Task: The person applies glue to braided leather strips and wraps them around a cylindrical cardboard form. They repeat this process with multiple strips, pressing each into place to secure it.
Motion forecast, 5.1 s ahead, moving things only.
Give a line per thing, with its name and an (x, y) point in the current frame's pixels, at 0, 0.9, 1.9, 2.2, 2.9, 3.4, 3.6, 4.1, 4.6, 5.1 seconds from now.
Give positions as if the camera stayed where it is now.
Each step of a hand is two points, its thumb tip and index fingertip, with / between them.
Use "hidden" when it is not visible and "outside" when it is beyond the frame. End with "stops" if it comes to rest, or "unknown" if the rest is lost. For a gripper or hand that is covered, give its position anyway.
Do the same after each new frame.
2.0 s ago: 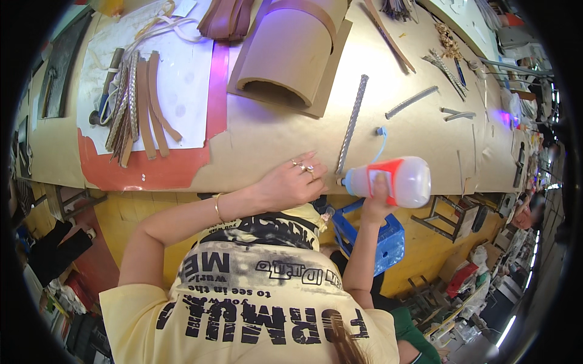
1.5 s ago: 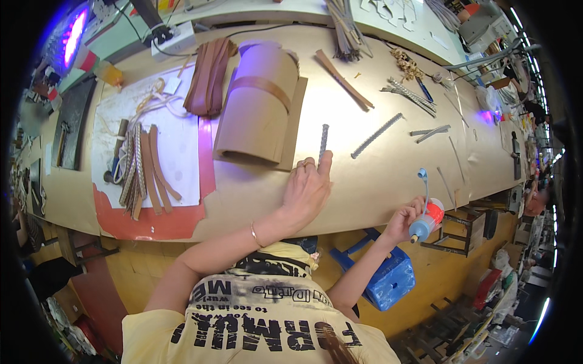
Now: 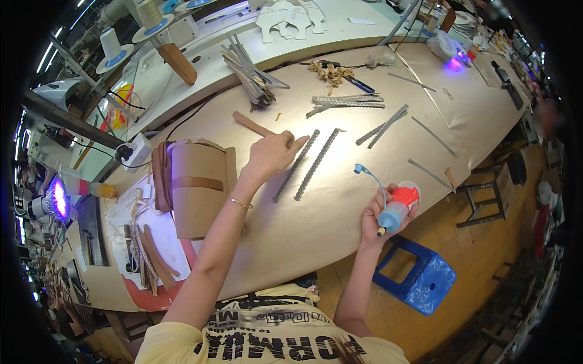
glue bottle with red label and blue cap: (399, 207) (400, 210) (404, 209) (402, 208) (309, 169) (397, 205) (376, 188) (364, 170) (363, 177) (356, 190)
braided leather strip: (380, 128) (396, 138) (267, 194) (263, 215) (276, 230) (317, 237) stops
plain brown leather strip: (262, 131) (253, 141) stops
left hand: (306, 139)/(289, 141) (377, 140)/(374, 138) (273, 237)/(269, 236) (272, 250)/(267, 248) (274, 235)/(273, 212) (316, 242)/(321, 217) (315, 234)/(324, 214) (314, 235)/(324, 214) (313, 236)/(319, 220) (315, 241)/(313, 231)
right hand: (418, 205)/(396, 187) (420, 210)/(399, 189) (424, 211)/(400, 188) (422, 208)/(399, 185) (273, 171)/(307, 140) (382, 192)/(410, 185) (357, 176)/(380, 166) (341, 164)/(367, 153) (340, 170)/(363, 160) (336, 183)/(356, 171)

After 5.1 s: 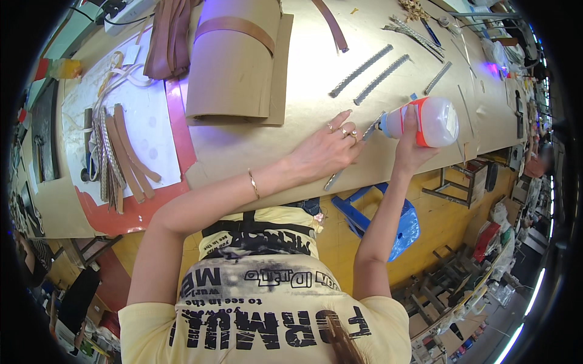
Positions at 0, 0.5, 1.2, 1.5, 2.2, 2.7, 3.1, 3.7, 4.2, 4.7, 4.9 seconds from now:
glue bottle with red label and blue cap: (421, 122) (415, 130) (405, 148) (401, 156) (387, 175) (381, 181) (374, 190) (424, 224) (439, 164) stops
braided leather strip: (356, 150) (355, 150) (356, 149) (355, 151) (355, 151) (355, 150) (356, 150) (355, 149) (351, 137) (377, 83) (379, 81)
left hand: (352, 157)/(353, 146) (320, 192)/(323, 180) (314, 193)/(320, 181) (314, 193)/(320, 180) (314, 199)/(322, 183) (313, 204)/(320, 188) (312, 201)/(320, 188) (341, 177)/(342, 145) (347, 145)/(365, 120) (384, 84)/(400, 66) (401, 89)/(408, 68)
right hand: (406, 105)/(424, 104) (403, 115)/(418, 112) (385, 134)/(413, 130) (380, 142)/(408, 137) (363, 164)/(387, 154) (356, 170)/(374, 162) (350, 179)/(362, 172) (436, 231)/(437, 200) (451, 173)/(443, 152) (453, 172)/(448, 146) (452, 172)/(447, 146)

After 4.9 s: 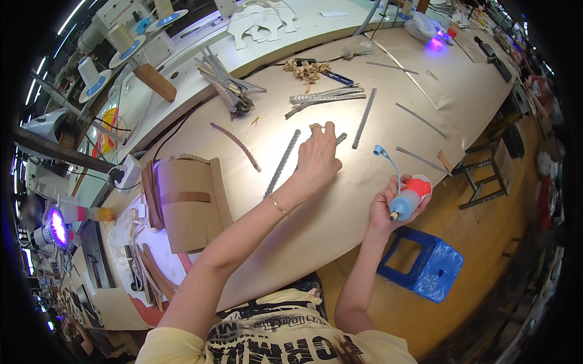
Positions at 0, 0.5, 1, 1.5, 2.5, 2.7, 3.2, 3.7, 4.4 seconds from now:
glue bottle with red label and blue cap: (411, 197) (412, 197) (415, 198) (414, 197) (421, 203) (421, 200) (384, 180) (367, 165) (356, 183)
braided leather strip: (364, 118) (386, 139) (364, 181) (364, 181) (370, 179) (328, 208) (304, 225) (306, 222) (304, 228)
left hand: (333, 159)/(328, 135) (362, 154)/(360, 151) (323, 215)/(301, 193) (314, 217)/(293, 189) (361, 209)/(361, 193) (313, 242)/(316, 228) (297, 267)/(293, 246) (292, 275)/(287, 252) (292, 277)/(287, 253)
right hand: (430, 198)/(409, 177) (431, 198)/(412, 178) (433, 199)/(414, 178) (432, 198)/(413, 178) (440, 208)/(423, 185) (439, 205)/(424, 181) (365, 170)/(391, 158) (343, 158)/(376, 145) (336, 175)/(358, 162)

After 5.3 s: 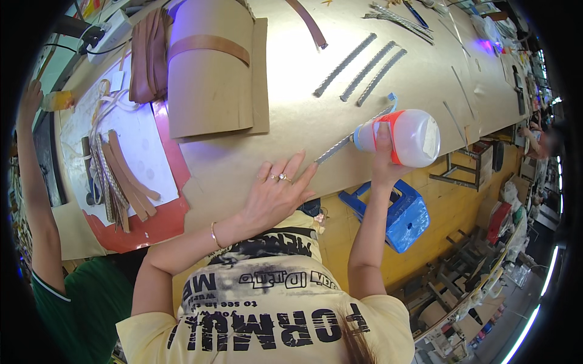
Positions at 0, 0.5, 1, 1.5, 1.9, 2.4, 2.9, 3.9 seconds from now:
glue bottle with red label and blue cap: (399, 137) (371, 157) (373, 164) (481, 175) (461, 124) (450, 110) (416, 113) (202, 164)
left hand: (308, 194)/(313, 165) (308, 192)/(315, 166) (309, 188)/(311, 166) (282, 178)/(268, 148) (212, 166)/(173, 150) (218, 178)/(183, 163) (218, 171)/(193, 159) (242, 244)/(205, 142)
right hand: (375, 124)/(399, 117) (341, 147)/(352, 138) (367, 154)/(375, 141) (471, 158)/(488, 169) (444, 108)/(466, 114) (442, 98)/(464, 102) (429, 82)/(453, 81) (220, 168)/(182, 217)

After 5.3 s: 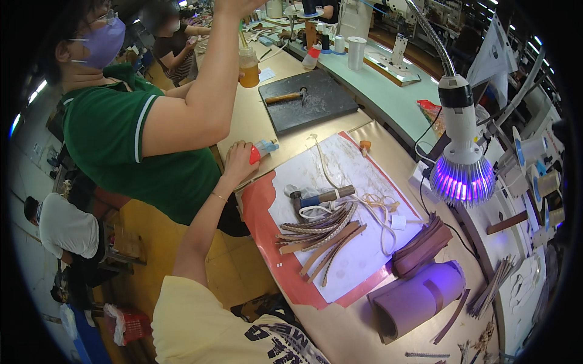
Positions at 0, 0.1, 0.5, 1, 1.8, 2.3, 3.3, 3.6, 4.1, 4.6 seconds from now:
left hand: (256, 162)/(250, 147) (259, 163)/(251, 145) (269, 167)/(253, 145) (341, 251)/(338, 234) (356, 337)/(366, 339) (388, 264)/(394, 257) (418, 272)/(419, 268) (419, 271)/(421, 268) stops
right hand: (442, 361)/(446, 361) (443, 362)/(448, 361) (446, 363)/(451, 363) outside outside outside outside outside outside outside

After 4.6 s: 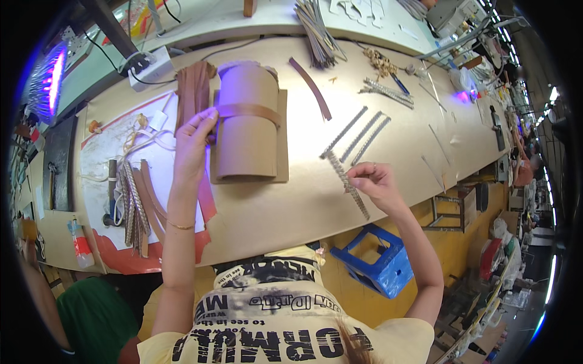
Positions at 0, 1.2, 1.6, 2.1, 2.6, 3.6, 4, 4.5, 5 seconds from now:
braided leather strip: (348, 184) (216, 85) (275, 100) (266, 97) (239, 99) (237, 109) stops
brown leather band: (246, 109) (192, 89) (249, 117) (235, 109) (227, 107) (222, 115) stops
left hand: (214, 115)/(220, 111) (172, 87)/(177, 79) (236, 123)/(232, 122) (212, 113)/(220, 108) (199, 113)/(211, 104) (194, 118)/(203, 108) (188, 119)/(201, 108) (190, 119)/(198, 107) (194, 119)/(202, 109)
right hand: (350, 179)/(345, 177) (189, 77)/(192, 81) (256, 92)/(260, 102) (247, 92)/(255, 101) (217, 97)/(226, 107) (218, 105)/(227, 113) (219, 107)/(225, 113) (217, 104)/(223, 115) (217, 101)/(222, 112)

